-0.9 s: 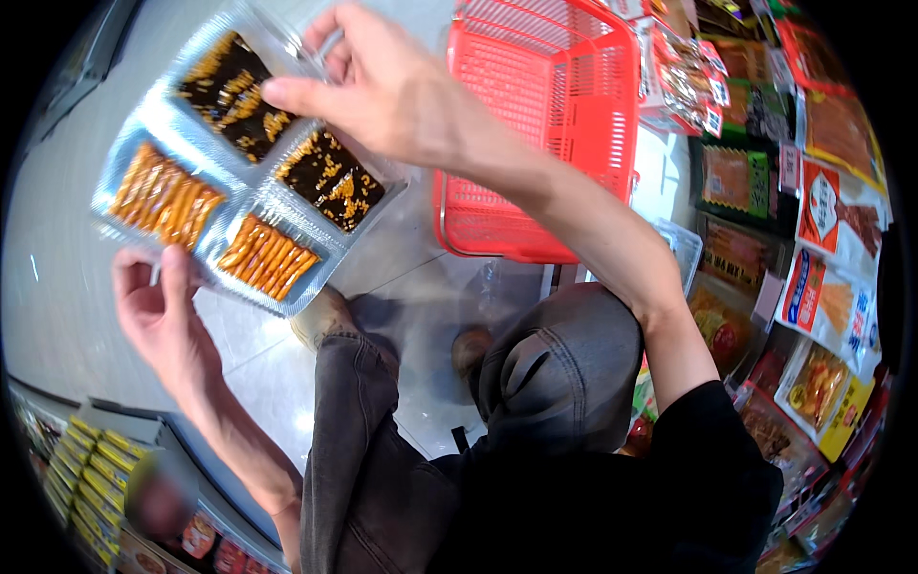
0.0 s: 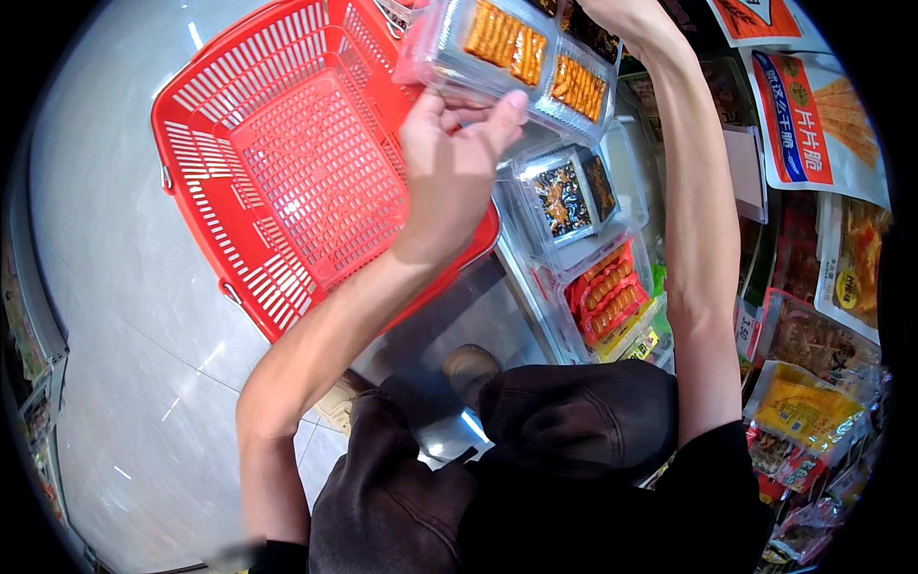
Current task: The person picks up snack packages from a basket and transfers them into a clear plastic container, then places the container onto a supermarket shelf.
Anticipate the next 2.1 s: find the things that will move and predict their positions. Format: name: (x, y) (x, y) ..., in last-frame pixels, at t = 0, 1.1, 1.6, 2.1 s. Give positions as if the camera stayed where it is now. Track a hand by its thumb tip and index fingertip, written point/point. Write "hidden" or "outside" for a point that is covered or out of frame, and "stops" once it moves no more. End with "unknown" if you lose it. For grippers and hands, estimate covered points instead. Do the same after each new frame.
clear four-compartment snack package: (528, 43) (561, 62) (551, 68) (532, 69)
left hand: (523, 98)/(505, 85) (548, 113)/(579, 132) (461, 114)/(468, 99) (490, 164)/(492, 133)
right hand: outside (531, 25)/(507, 10) (591, 25)/(584, 16) (588, 49)/(584, 50)

